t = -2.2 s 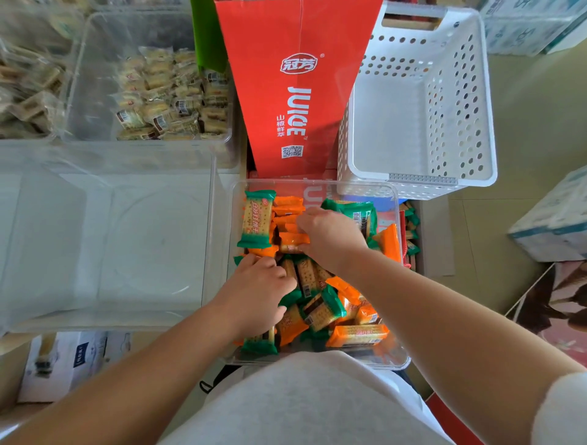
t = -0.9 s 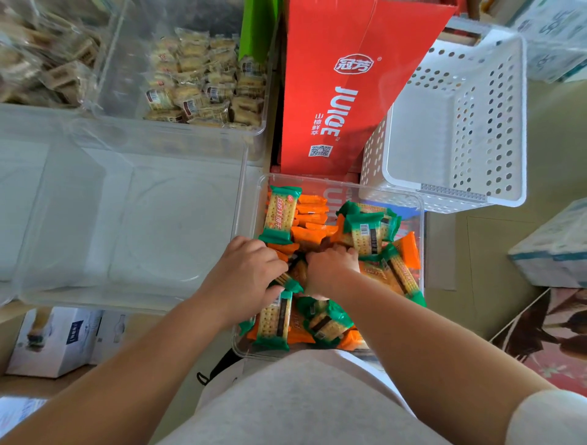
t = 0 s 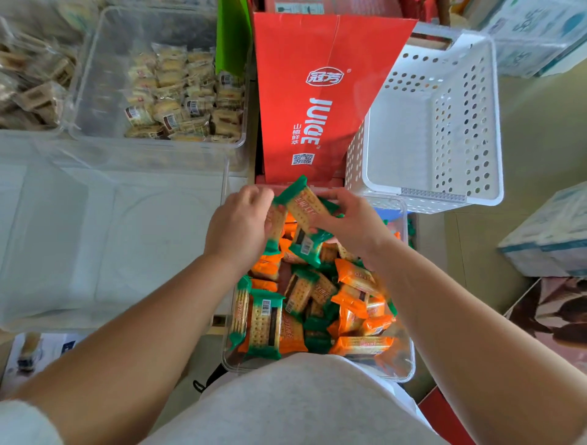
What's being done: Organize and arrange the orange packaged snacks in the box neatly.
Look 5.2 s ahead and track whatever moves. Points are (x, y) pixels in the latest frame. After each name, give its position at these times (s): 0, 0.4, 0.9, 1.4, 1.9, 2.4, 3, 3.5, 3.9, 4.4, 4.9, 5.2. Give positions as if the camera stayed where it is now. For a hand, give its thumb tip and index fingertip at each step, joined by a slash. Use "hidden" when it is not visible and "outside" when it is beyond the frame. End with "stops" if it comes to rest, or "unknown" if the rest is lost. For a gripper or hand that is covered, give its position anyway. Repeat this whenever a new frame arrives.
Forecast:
green cracker packet with red lettering: (307, 207) (284, 205) (286, 210) (290, 213) stops
green cracker packet with barcode: (307, 245) (291, 244) (297, 243) stops
orange cracker packet: (393, 253) (393, 253) (393, 253) (393, 253) (391, 255) (388, 257) (390, 274) (378, 289) (335, 283) (252, 265) (245, 260) (249, 259)
small bunch of orange cracker packets: (358, 279) (358, 279) (358, 279) (358, 279) (358, 279) (373, 290) (365, 291) (361, 313) (325, 333) (214, 305) (213, 288) (213, 272)
green cracker packet with barcode: (356, 241) (356, 241) (356, 241) (356, 241) (356, 241) (356, 241) (356, 241) (356, 241) (356, 241) (356, 241) (347, 247) (341, 251)
left hand: (266, 221)/(266, 203) (282, 253)/(287, 216) (279, 257)/(284, 237) (281, 319)/(280, 298) (312, 301)/(302, 288) (369, 319)/(350, 262) (344, 272)/(329, 276) (346, 271)/(338, 270) (303, 271)/(317, 269) (247, 256)/(235, 241) (239, 251)/(224, 243) (248, 253)/(231, 242)
right hand: (307, 221)/(310, 196) (296, 210)/(303, 200) (288, 299)/(283, 268) (295, 286)/(306, 281) (383, 256)/(389, 247) (398, 261)/(389, 249) (408, 264)/(403, 244) (397, 286)/(393, 264) (360, 281)/(356, 260) (312, 277)/(315, 267) (298, 248)/(303, 253) (301, 273)/(301, 280)

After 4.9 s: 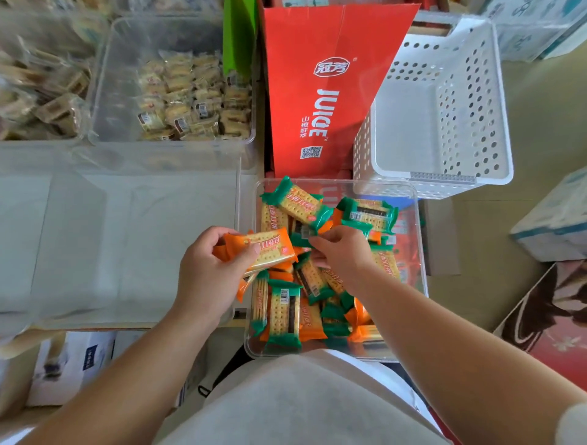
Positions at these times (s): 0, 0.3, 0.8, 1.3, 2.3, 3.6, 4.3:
orange cracker packet: (262, 250) (267, 248) (269, 257) (288, 260) (281, 264) (289, 271) (336, 283)
small bunch of orange cracker packets: (240, 268) (237, 253) (237, 259) (261, 249) (255, 252) (265, 253) (339, 268)
green cracker packet with barcode: (358, 235) (354, 238) (354, 239) (362, 233) (355, 237) (356, 229) (384, 225)
left hand: (257, 240)/(242, 234) (266, 242)/(249, 232) (268, 252)/(251, 239) (288, 266)/(264, 235) (285, 268)/(257, 238) (292, 277)/(266, 236) (332, 288)/(343, 251)
right hand: (311, 238)/(317, 242) (316, 262)/(316, 268) (306, 288)/(303, 274) (339, 279)/(330, 268) (323, 276)/(316, 255) (320, 288)/(314, 264) (359, 261)/(372, 248)

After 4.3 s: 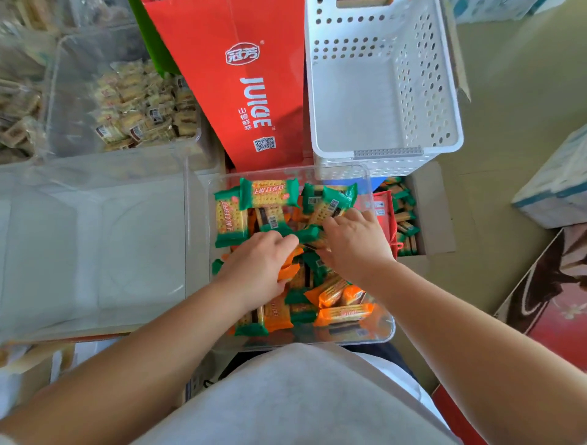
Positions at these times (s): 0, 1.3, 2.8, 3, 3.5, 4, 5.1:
small bunch of orange cracker packets: (292, 256) (282, 263) (266, 253) stops
stack of orange cracker packets: (345, 314) (345, 314) (328, 298) (320, 289) (332, 287) (245, 275) (225, 272)
orange cracker packet: (352, 295) (352, 295) (345, 275) (341, 271) (347, 270) (336, 273) (257, 272)
left hand: (289, 277)/(296, 238) (281, 277)/(281, 242) (319, 302)/(312, 286) (314, 294)/(306, 266) (330, 287)/(331, 254) (243, 278)/(235, 260) (219, 270)/(210, 262)
right hand: (315, 247)/(329, 232) (322, 245)/(341, 232) (338, 284)/(343, 270) (334, 278)/(338, 264) (341, 274)/(346, 261) (340, 268)/(349, 257) (268, 250)/(266, 246)

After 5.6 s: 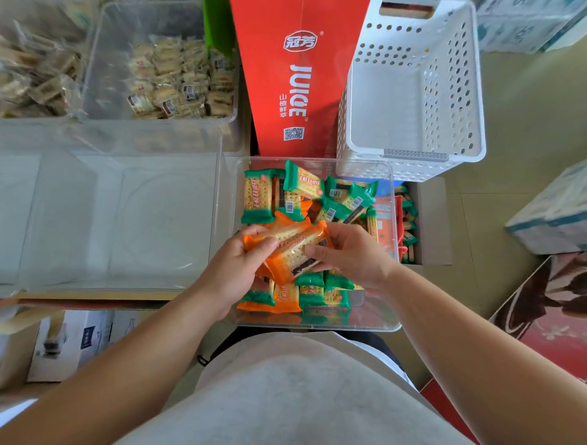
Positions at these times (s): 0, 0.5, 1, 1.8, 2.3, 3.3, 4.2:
stack of orange cracker packets: (273, 240) (248, 236) (250, 236) (250, 237) (249, 236) (257, 232) (292, 244)
orange cracker packet: (299, 254) (294, 269) (290, 272) (292, 260) stops
orange cracker packet: (286, 298) (286, 298) (286, 298) (284, 296) (286, 295) (311, 265) (297, 266)
left hand: (273, 232)/(276, 233) (240, 232)/(239, 228) (244, 235)/(241, 230) (242, 235)/(241, 232) (241, 234)/(239, 229) (258, 232)/(261, 231) (284, 256)/(284, 226)
right hand: (305, 248)/(302, 243) (300, 270)/(302, 269) (291, 280)/(293, 268) (287, 311)/(300, 301) (305, 301)/(299, 301) (320, 251)/(326, 248) (304, 256)/(314, 236)

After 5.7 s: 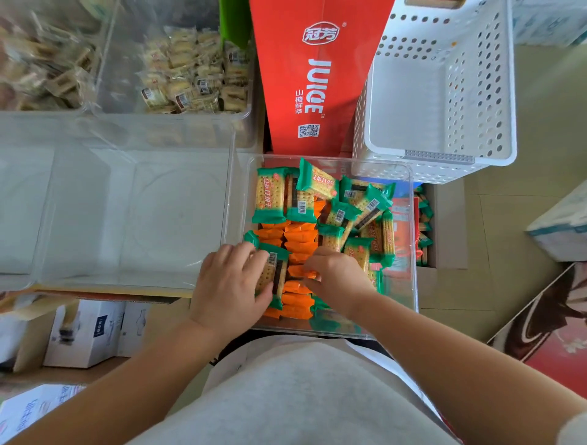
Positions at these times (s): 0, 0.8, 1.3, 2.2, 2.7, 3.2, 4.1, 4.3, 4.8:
orange cracker packet: hidden hidden hidden (353, 214) (374, 229) (373, 236) (348, 256) (324, 265) (301, 281)
green cracker packet with barcode: (271, 273) (271, 288) (271, 288) (279, 273) (275, 267) (282, 257) hidden hidden hidden
bunch of green cracker packets: (360, 192) (369, 193) (371, 181) stops
left hand: (269, 285)/(259, 261) (324, 239)/(324, 201) (298, 246)/(302, 215) (303, 294)/(269, 238) (289, 292)/(250, 240) (275, 288)/(273, 246) (265, 300)/(275, 293) (282, 313)/(278, 285) (260, 297)/(259, 265)
right hand: (302, 279)/(303, 271) (340, 228)/(356, 226) (361, 220)/(346, 200) (364, 224)/(363, 218) (378, 240)/(388, 232) (380, 247)/(384, 240) (349, 264)/(356, 243) (325, 271)/(327, 252) (309, 283)/(312, 268)

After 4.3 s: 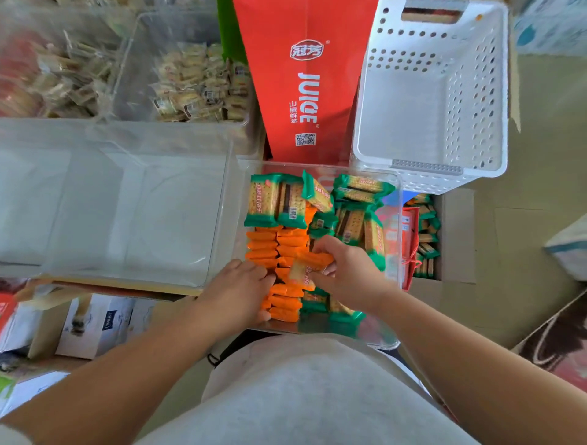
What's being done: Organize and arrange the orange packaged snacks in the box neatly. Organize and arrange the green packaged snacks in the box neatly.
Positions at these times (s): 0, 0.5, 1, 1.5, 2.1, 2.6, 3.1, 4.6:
green cracker packet with red lettering: (317, 193) (317, 193) (317, 193) (317, 193) (317, 193) (317, 193) (317, 193) (317, 210)
orange cracker packet: (309, 268) (286, 282) (245, 300) (262, 294) (250, 303) (245, 309) (246, 309) (254, 304)
bunch of green cracker packets: (361, 190) (361, 190) (361, 190) (361, 190) (361, 190) (361, 190) (361, 190) (340, 201)
left hand: (269, 313)/(268, 287) (249, 297)/(251, 266) (244, 260)/(252, 246) (257, 283)/(254, 246) (254, 264)/(254, 246) (243, 279)/(235, 257) (245, 278)/(240, 253) (308, 224)/(310, 206)
right hand: (310, 274)/(312, 255) (294, 284)/(297, 270) (234, 303)/(256, 294) (274, 302)/(279, 288) (246, 315)/(254, 306) (247, 306)/(262, 303) (248, 304)/(267, 299) (336, 224)/(349, 194)

